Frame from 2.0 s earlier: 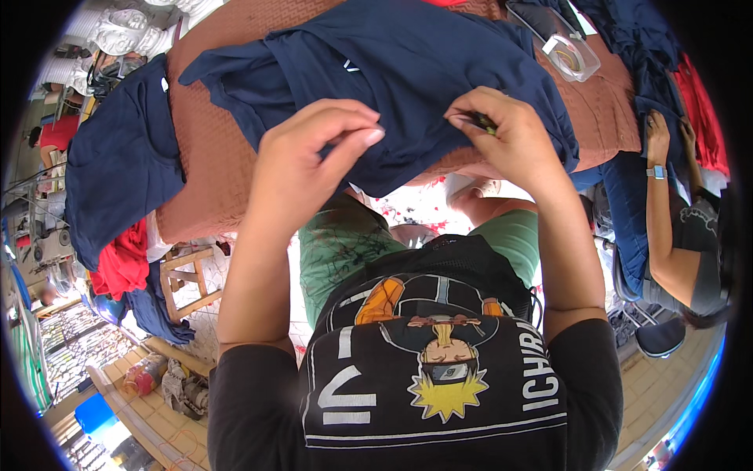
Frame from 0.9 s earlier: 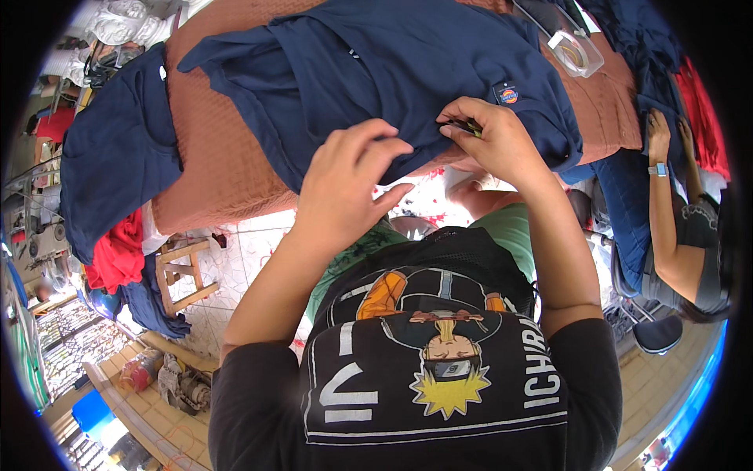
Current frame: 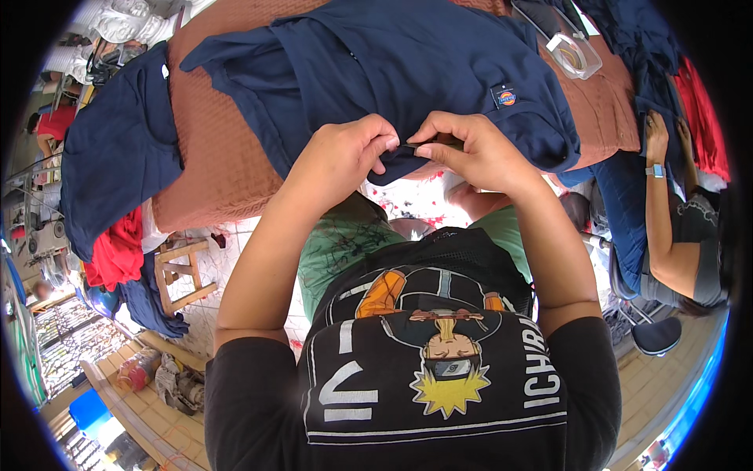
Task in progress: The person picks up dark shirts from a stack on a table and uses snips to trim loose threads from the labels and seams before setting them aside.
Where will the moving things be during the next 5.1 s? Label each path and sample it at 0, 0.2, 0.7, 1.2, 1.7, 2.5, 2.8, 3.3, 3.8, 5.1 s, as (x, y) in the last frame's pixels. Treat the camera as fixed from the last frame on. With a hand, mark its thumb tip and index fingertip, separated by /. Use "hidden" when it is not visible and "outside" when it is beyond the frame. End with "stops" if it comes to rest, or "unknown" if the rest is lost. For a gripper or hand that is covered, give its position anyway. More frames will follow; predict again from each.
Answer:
navy T-shirt: (388, 80) (388, 81) (389, 81) (386, 81) (383, 81) (384, 79) (380, 72) (390, 56) (389, 66) (402, 67)
thread snips: (435, 141) (433, 143) (441, 136) (429, 140) (424, 139) (432, 131) (399, 144) (458, 103) (471, 101) (551, 28)
left hand: (390, 142)/(389, 142) (388, 140)/(387, 139) (379, 193)/(353, 185) (379, 145)/(382, 130) (379, 134)/(377, 131) (353, 178)/(343, 178) (353, 143)/(360, 130) (399, 128)/(393, 116) (403, 163)/(412, 135) (374, 37)/(397, 46)
right hand: (420, 152)/(414, 142) (421, 152)/(415, 145) (429, 143)/(425, 133) (409, 147)/(405, 140) (409, 148)/(404, 138) (423, 144)/(417, 127) (397, 151)/(379, 135) (422, 109)/(420, 109) (429, 108)/(429, 97) (513, 19)/(507, 30)

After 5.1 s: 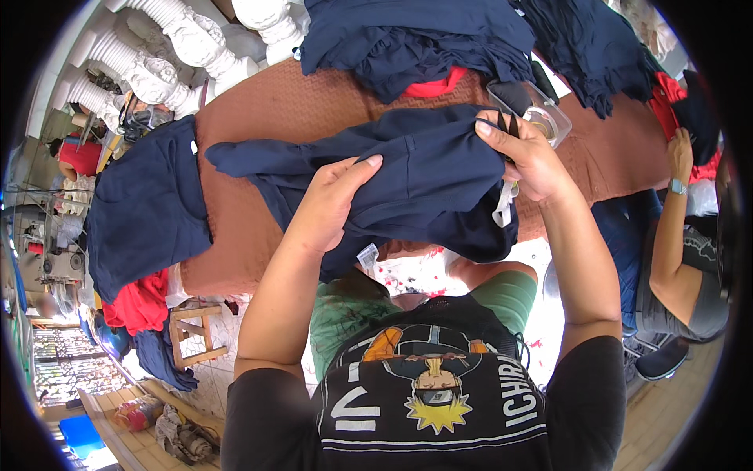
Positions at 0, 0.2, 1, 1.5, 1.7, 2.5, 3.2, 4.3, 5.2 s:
navy T-shirt: (394, 177) (397, 181) (377, 180) (381, 181) (389, 163) (374, 187) (374, 187) (370, 193) (366, 191)
thread snips: (508, 126) (506, 127) (484, 158) (520, 165) (470, 187) (490, 266) (479, 216) (390, 258) (399, 255)
left hand: (371, 157)/(389, 160) (375, 153)/(398, 162) (331, 164)/(345, 139) (408, 272)/(408, 270) (389, 194)/(393, 180) (355, 328)/(343, 316) (347, 326)/(344, 320) (371, 271)/(370, 265) (367, 263)/(369, 257)
right hand: (477, 127)/(473, 135) (474, 127)/(475, 136) (466, 165)/(463, 133) (499, 160)/(501, 154) (441, 192)/(450, 189) (475, 285)/(477, 269) (462, 228)/(466, 198) (413, 263)/(391, 249) (394, 259)/(389, 243)

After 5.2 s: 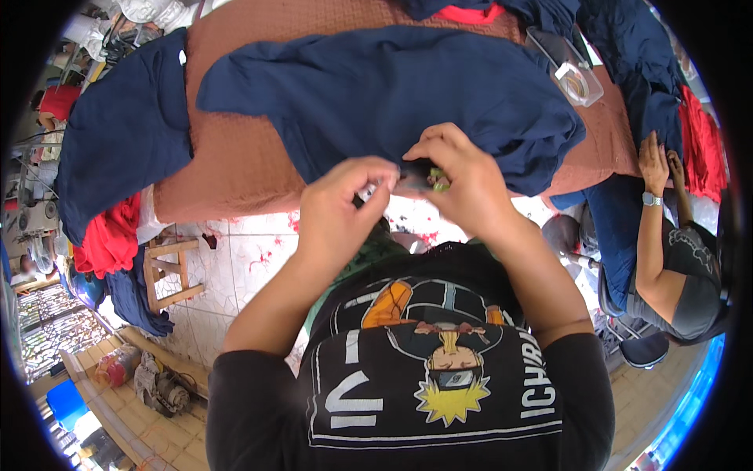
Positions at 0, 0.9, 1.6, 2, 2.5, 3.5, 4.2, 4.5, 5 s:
navy T-shirt: (394, 97) (399, 90) (408, 100) (401, 94) (410, 93) (409, 90) (405, 88) (401, 89) (399, 87)
thread snips: (426, 175) (440, 147) (470, 189) (529, 111) (574, 140) (513, 120) (511, 164) (494, 160) (492, 160)
left hand: (387, 181)/(389, 174) (402, 173)/(402, 180) (410, 178)/(443, 149) (439, 153)/(446, 143) (430, 110)/(427, 130) (453, 151)/(454, 134) (456, 139)/(439, 149) stops
right hand: (418, 180)/(416, 159) (438, 153)/(443, 137) (441, 202)/(436, 205) (489, 122)/(463, 117) (540, 138)/(534, 124) (482, 130)/(472, 140) (493, 177)/(496, 158) (478, 171)/(481, 155) (476, 174)/(480, 156)

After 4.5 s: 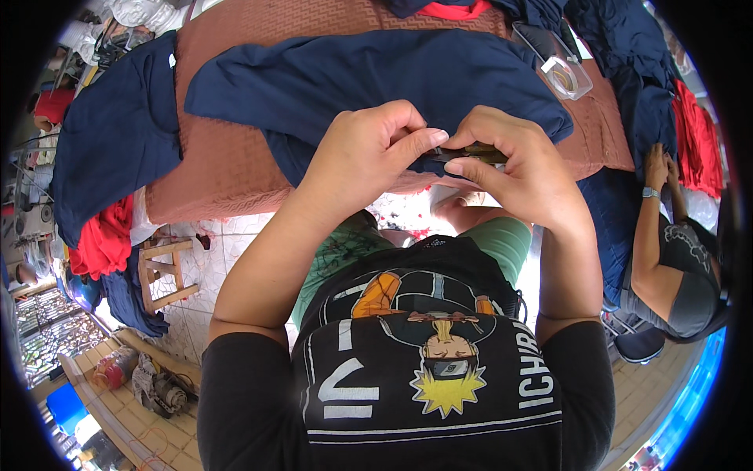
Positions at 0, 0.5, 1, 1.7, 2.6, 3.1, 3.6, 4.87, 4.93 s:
navy T-shirt: (379, 85) (376, 83) (379, 84) (379, 104) (384, 73) (375, 81) (380, 73) (386, 79) (385, 83)
thread snips: (473, 153) (471, 153) (465, 160) (457, 169) (508, 148) (504, 154) (493, 144) (480, 140) (481, 141)
left hand: (433, 136)/(417, 146) (434, 135)/(418, 143) (439, 141)/(426, 148) (399, 230)/(389, 186) (413, 135)/(408, 100) (428, 142)/(426, 108) (425, 147)/(418, 107) (431, 146)/(429, 131) (429, 145)/(427, 132)
right hand: (456, 165)/(460, 148) (454, 167)/(458, 149) (446, 172)/(449, 155) (463, 174)/(448, 148) (457, 141)/(446, 111) (464, 158)/(463, 150) (450, 153)/(453, 139) (466, 163)/(469, 138) (470, 156)/(476, 130)

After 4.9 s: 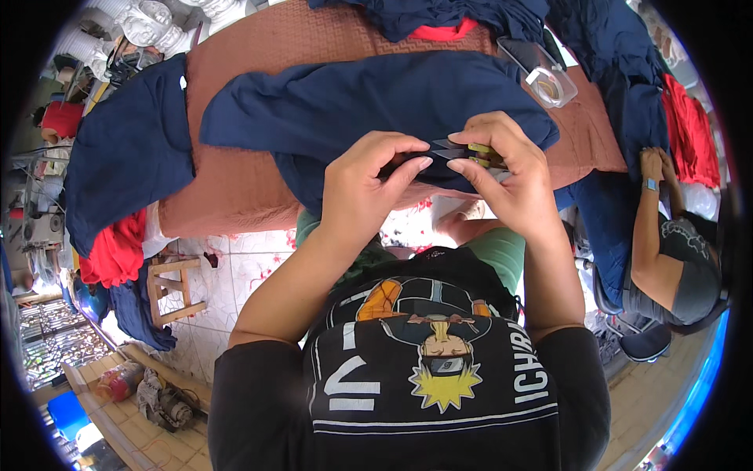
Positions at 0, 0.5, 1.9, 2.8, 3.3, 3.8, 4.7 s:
navy T-shirt: (379, 106) (364, 107) (387, 101) (380, 92) (380, 92) (380, 92) outside
thread snips: (466, 152) (454, 166) (482, 93) (562, 227) (594, 363) (588, 226) hidden
left hand: (421, 160)/(419, 148) (411, 149)/(415, 152) (402, 148)/(422, 129) unknown
right hand: (456, 166)/(460, 143) (444, 175)/(450, 157) (446, 89)/(454, 91) (604, 445)/(567, 466) (542, 390)/(519, 374) (547, 251)/(543, 227) unknown

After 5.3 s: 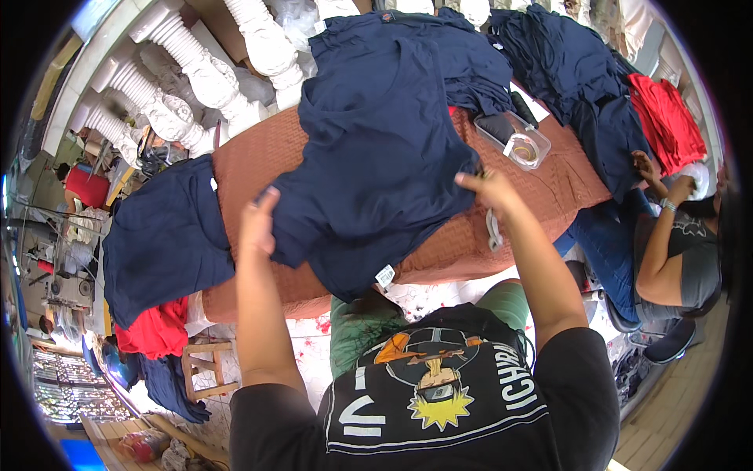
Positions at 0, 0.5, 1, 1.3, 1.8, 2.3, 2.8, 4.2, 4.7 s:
navy T-shirt: (371, 165) (271, 153) (176, 91) (172, 233) stops
thread snips: hidden hidden hidden (233, 212) (551, 64) (578, 171) (536, 105) (526, 47) hidden
navy T-shirt: (453, 49) (453, 49) (453, 49) (453, 49) (453, 49) (453, 49) (453, 49) (413, 55) (396, 65)
left hand: (271, 189)/(276, 189) (38, 211)/(46, 191) (42, 207)/(46, 204) (71, 275)/(73, 272) outside outside (454, 248)/(455, 243) (412, 264)/(415, 255) (354, 73)/(365, 79)

